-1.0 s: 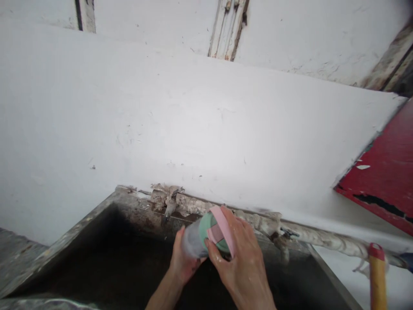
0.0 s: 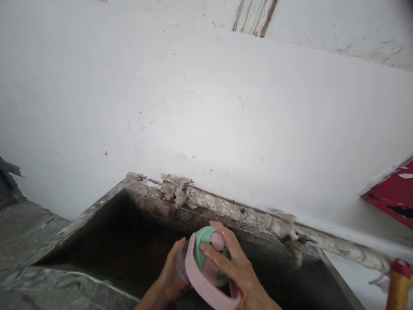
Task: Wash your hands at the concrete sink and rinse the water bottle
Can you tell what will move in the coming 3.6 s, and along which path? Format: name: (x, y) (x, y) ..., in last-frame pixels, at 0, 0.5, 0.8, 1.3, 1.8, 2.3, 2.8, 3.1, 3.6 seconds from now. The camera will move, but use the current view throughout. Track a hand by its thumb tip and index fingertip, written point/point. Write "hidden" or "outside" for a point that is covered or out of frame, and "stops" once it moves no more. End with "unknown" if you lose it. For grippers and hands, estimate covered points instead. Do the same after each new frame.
clear plastic water bottle: (185, 244) (175, 247) (170, 258) (169, 247) (170, 249) (164, 247) (171, 252) (172, 247) (180, 250)
green bottle lid with pink handle: (211, 257) (204, 242) (192, 254) (194, 244) (194, 251) (187, 244) (195, 252) (196, 240) (207, 244)
right hand: (215, 280)/(209, 245) (213, 234)/(212, 218) (202, 273)/(189, 235) (196, 238)/(198, 216) (208, 224)/(215, 204) (205, 251)/(210, 217) (211, 275)/(193, 237) (209, 242)/(224, 217) (221, 241)/(233, 225)

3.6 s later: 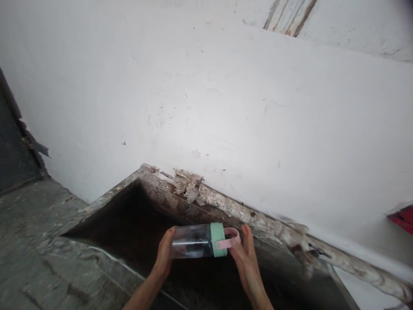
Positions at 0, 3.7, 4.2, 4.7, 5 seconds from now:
clear plastic water bottle: (192, 241) (243, 233) (243, 257) (198, 246) (208, 246)
green bottle lid with pink handle: (219, 239) (232, 247) (234, 241) (236, 234) (262, 226)
left hand: (176, 229)/(180, 229) (244, 250)/(244, 212) (250, 267)/(254, 232) (195, 229)/(202, 249) (197, 234)/(202, 250)
right hand: (235, 238)/(245, 224) (237, 254)/(223, 240) (241, 258)/(227, 240) (239, 242)/(258, 224) (269, 233)/(286, 224)

